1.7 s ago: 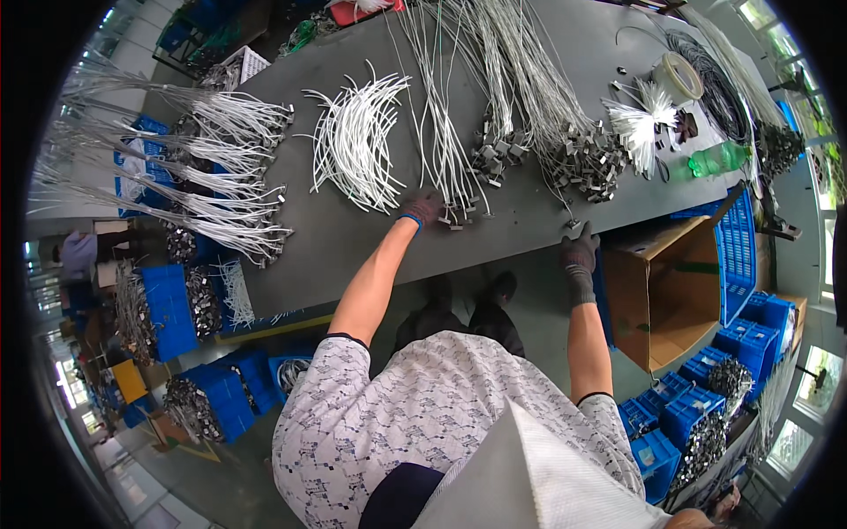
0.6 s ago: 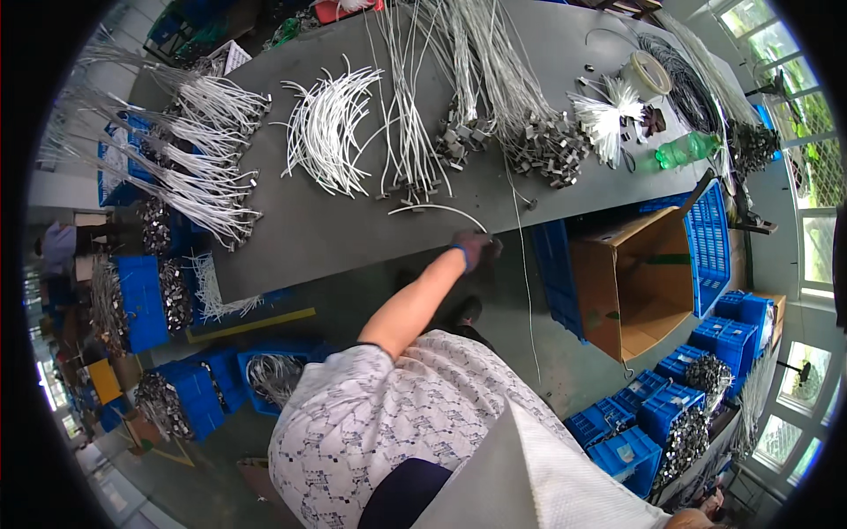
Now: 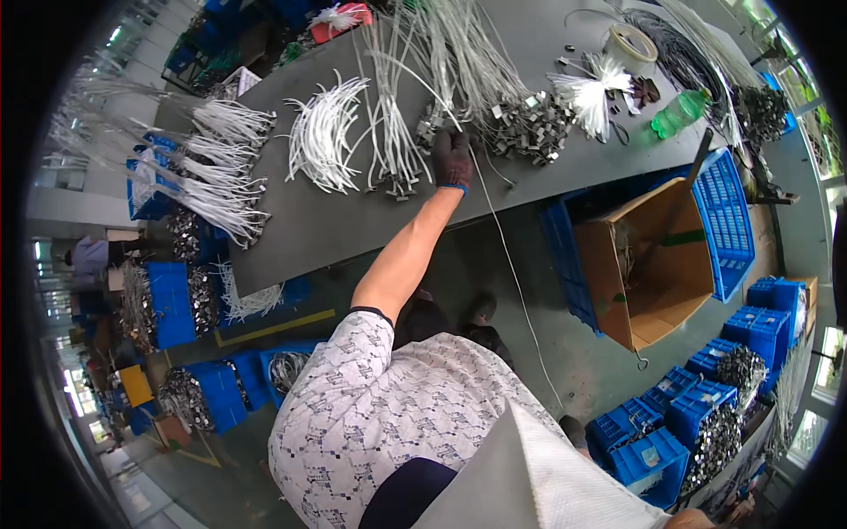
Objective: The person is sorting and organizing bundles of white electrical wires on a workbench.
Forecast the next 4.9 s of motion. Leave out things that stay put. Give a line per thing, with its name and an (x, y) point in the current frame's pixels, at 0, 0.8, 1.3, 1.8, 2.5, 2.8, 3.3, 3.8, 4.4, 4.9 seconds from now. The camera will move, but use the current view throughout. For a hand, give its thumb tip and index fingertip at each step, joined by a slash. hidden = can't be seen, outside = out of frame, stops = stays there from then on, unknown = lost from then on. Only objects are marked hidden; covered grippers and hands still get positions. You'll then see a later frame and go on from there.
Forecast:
thin wire with metal end: (510, 264) (448, 165) (403, 119) hidden hidden hidden hidden hidden hidden hidden
thin wire with metal end: hidden hidden hidden (474, 122) (508, 264) (509, 277) (482, 241) (414, 132) hidden hidden
short white sleeve tube: (413, 75) (450, 176) (412, 154) hidden hidden hidden hidden hidden hidden hidden
short white sleeve tube: hidden hidden hidden (314, 163) (459, 173) (452, 132) (447, 148) (430, 164) hidden hidden
left hand: (464, 133)/(463, 138) (468, 217)/(466, 219) (412, 186)/(410, 184) (339, 200)/(335, 202) (498, 223)/(497, 221) (478, 156)/(478, 158) (468, 201)/(470, 202) (443, 187)/(443, 195) (367, 182)/(362, 189) (359, 212)/(358, 219)
right hand: (561, 427)/(561, 423) (485, 263)/(488, 262) (438, 175)/(454, 168) (486, 192)/(497, 185) (547, 420)/(547, 419) (549, 442)/(548, 440) (543, 408)/(541, 404) (462, 195)/(460, 197) (494, 160)/(506, 153) (496, 165)/(503, 162)

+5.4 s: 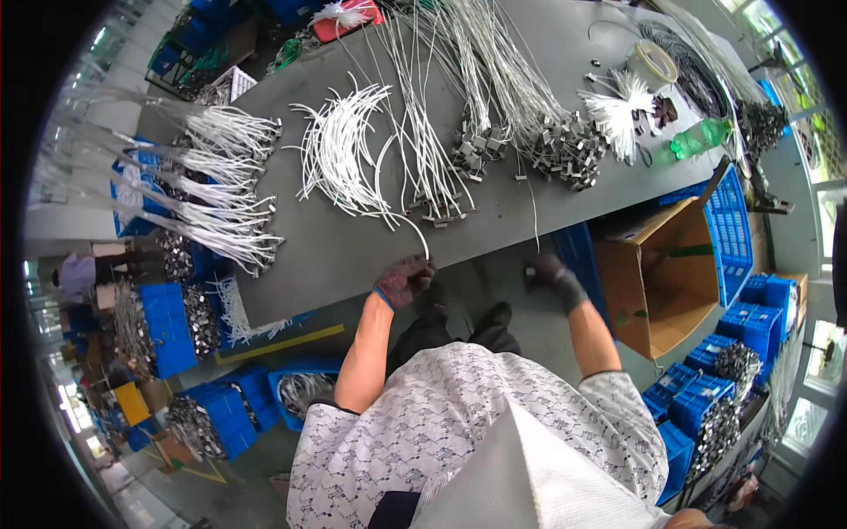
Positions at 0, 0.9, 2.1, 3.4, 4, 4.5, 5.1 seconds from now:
thin wire with metal end: (525, 179) (519, 304) (507, 277) (476, 141) hidden hidden hidden
thin wire with metal end: hidden hidden hidden hidden (527, 118) (535, 181) (558, 262)
short white sleeve tube: (397, 217) (505, 246) (418, 126) (493, 187) hidden hidden hidden
left hand: (431, 257)/(433, 257) (512, 264)/(512, 268) (451, 156)/(453, 156) (507, 235)/(506, 238) (410, 206)/(400, 215) (400, 213)/(395, 217) (411, 213)/(404, 213)
right hand: (535, 285)/(533, 273) (585, 436)/(581, 430) (578, 429)/(576, 425) (517, 223)/(503, 236) (528, 180)/(536, 173) (533, 272)/(531, 268) (579, 414)/(579, 410)

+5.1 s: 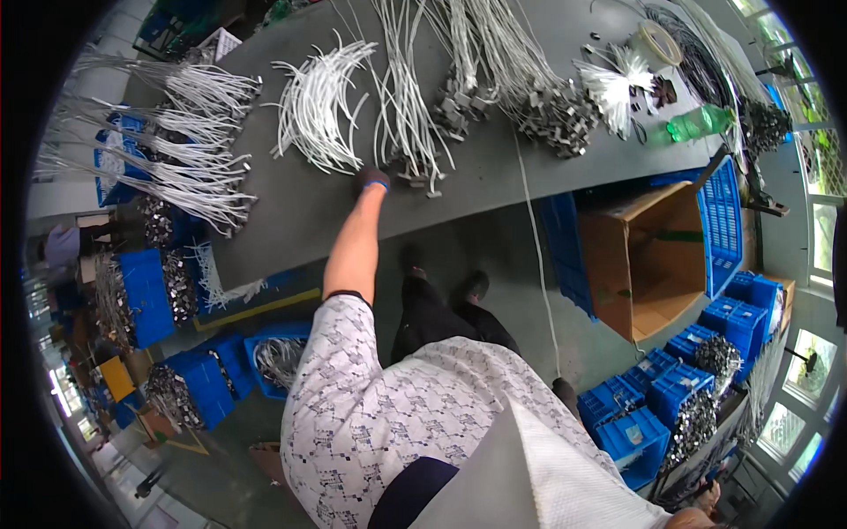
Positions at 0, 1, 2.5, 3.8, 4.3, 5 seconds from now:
thin wire with metal end: (535, 231) (505, 249) (477, 180) hidden hidden hidden
thin wire with metal end: hidden hidden hidden (475, 121) (517, 241) (501, 250)
short white sleeve tube: (351, 135) (419, 29) (471, 162) hidden hidden hidden
short white sleeve tube: hidden hidden hidden (353, 138) (452, 158) (431, 66)
left hand: (383, 177)/(376, 177) (476, 93)/(474, 98) (485, 190)/(483, 190) (361, 190)/(354, 192) (485, 206)/(486, 201) (474, 125)/(469, 127)
right hand: (555, 389)/(555, 384) (554, 414)/(552, 410) (516, 306)/(518, 305) (496, 194)/(497, 198) (544, 401)/(545, 399) (544, 407)/(546, 404)

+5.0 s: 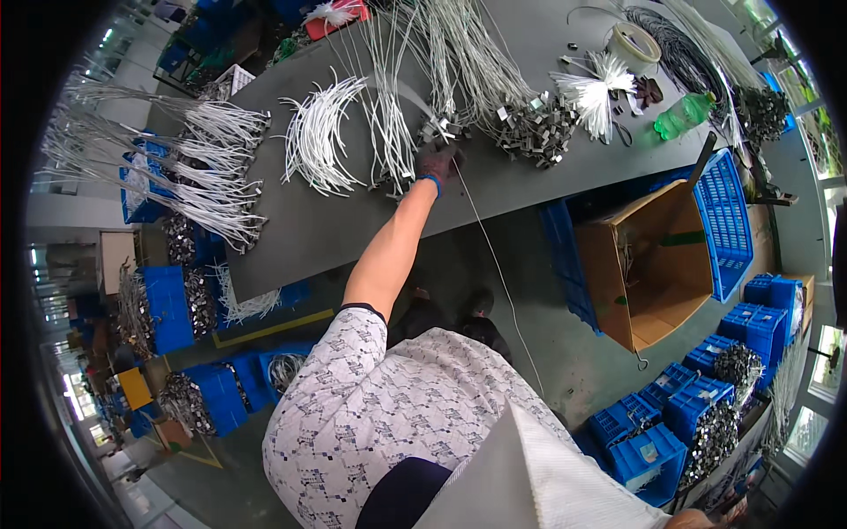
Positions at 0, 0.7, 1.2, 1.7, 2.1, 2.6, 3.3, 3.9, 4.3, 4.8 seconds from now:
thin wire with metal end: (498, 264) (387, 117) hidden hidden hidden hidden hidden hidden hidden hidden
thin wire with metal end: hidden hidden hidden (478, 145) (516, 250) (508, 281) (431, 137) hidden hidden hidden
thin wire with metal end: hidden hidden hidden hidden hidden hidden hidden hidden (483, 100) (531, 221)
short white sleeve tube: (408, 93) (408, 150) hidden hidden hidden hidden hidden hidden hidden hidden
short white sleeve tube: hidden hidden hidden (343, 154) (394, 170) (429, 115) (447, 173) hidden hidden hidden
short white sleeve tube: hidden hidden hidden hidden hidden hidden hidden hidden (333, 162) (353, 165)
left hand: (450, 143)/(447, 145) (425, 194)/(429, 190) (366, 187)/(365, 195) (370, 193)/(370, 199) (437, 221)/(440, 215) (472, 146)/(473, 152) (473, 222)/(470, 220) (376, 181)/(377, 188) (360, 196)/(354, 200) (361, 202)/(362, 204)
right hand: (542, 420)/(544, 418) (439, 178)/(442, 176) (449, 158)/(452, 145) (504, 241)/(505, 238) (527, 405)/(531, 407) (552, 440)/(552, 437) (487, 230)/(493, 226) (454, 128)/(472, 119) (486, 165)/(494, 162) (518, 359)/(520, 356)

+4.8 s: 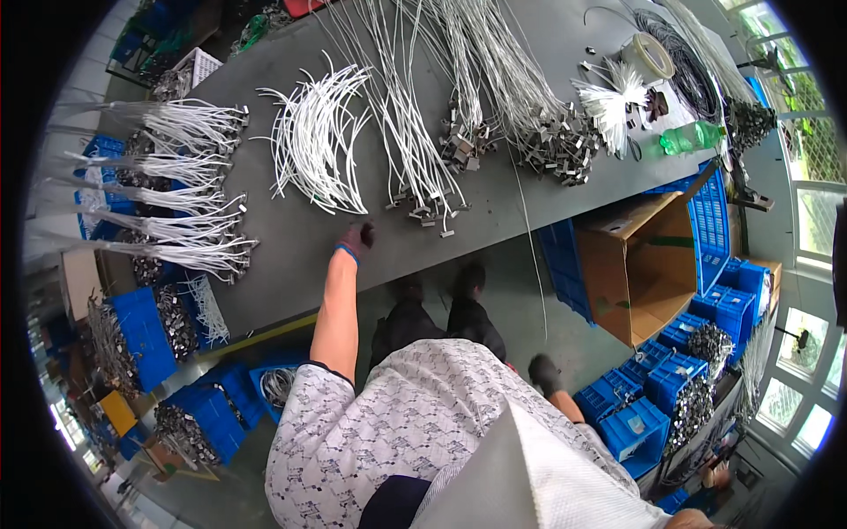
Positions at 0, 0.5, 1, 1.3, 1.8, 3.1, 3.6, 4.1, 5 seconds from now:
thin wire with metal end: (527, 225) (512, 274) (508, 274) (496, 255) (476, 201) (449, 135) hidden hidden hidden
thin wire with metal end: hidden hidden hidden hidden hidden hidden hidden (501, 104) (509, 248)
short white sleeve tube: (347, 172) (479, 186) (503, 112) (504, 153) (462, 161) (457, 172) hidden hidden hidden
short white sleeve tube: hidden hidden hidden hidden hidden hidden (353, 149) (344, 165) (469, 184)
left hand: (359, 216)/(360, 217) (519, 242)/(515, 239) (536, 167)/(535, 170) (510, 186)/(506, 184) (483, 192)/(480, 195) (480, 204)/(481, 204) (370, 194)/(363, 196) (358, 219)/(355, 224) (500, 230)/(499, 229)
right hand: (521, 358)/(521, 354) (541, 400)/(542, 399) (535, 415)/(536, 415) (524, 402)/(525, 399) (512, 342)/(510, 333) (481, 208)/(473, 201) (509, 173)/(516, 163) (501, 169)/(509, 171) (550, 394)/(547, 385)

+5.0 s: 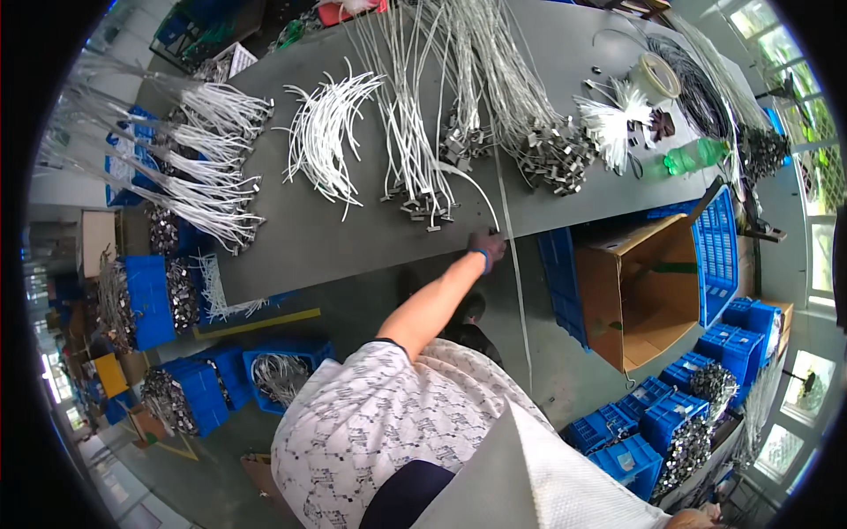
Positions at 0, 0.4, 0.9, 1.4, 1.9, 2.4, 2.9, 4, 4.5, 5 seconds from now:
bundle of white-sleeved wires with metal ends: (406, 130) (406, 130) (406, 130) (406, 130) (415, 128) (418, 132) (435, 130) (448, 111) (350, 106) (353, 102)
thin wire with metal end: (515, 258) (513, 286) (505, 238) (426, 127) hidden hidden hidden hidden hidden hidden
short white sleeve tube: (476, 186) (473, 120) (482, 187) (438, 175) hidden hidden hidden hidden hidden hidden
left hand: (503, 234)/(501, 234) (514, 157)/(514, 162) (504, 235)/(503, 232) (447, 215)/(448, 221) (403, 177)/(391, 176) (412, 193)/(405, 188) (435, 193)/(431, 192) outside (337, 6)/(349, 13) (340, 39)/(342, 24)
right hand: (536, 415)/(534, 406) (543, 449)/(542, 445) (534, 363)/(533, 363) (458, 195)/(445, 205) (424, 193)/(435, 185) (413, 167)/(432, 167) (446, 180)/(454, 188) (473, 227)/(477, 215) (522, 253)/(536, 241) (546, 308)/(551, 305)

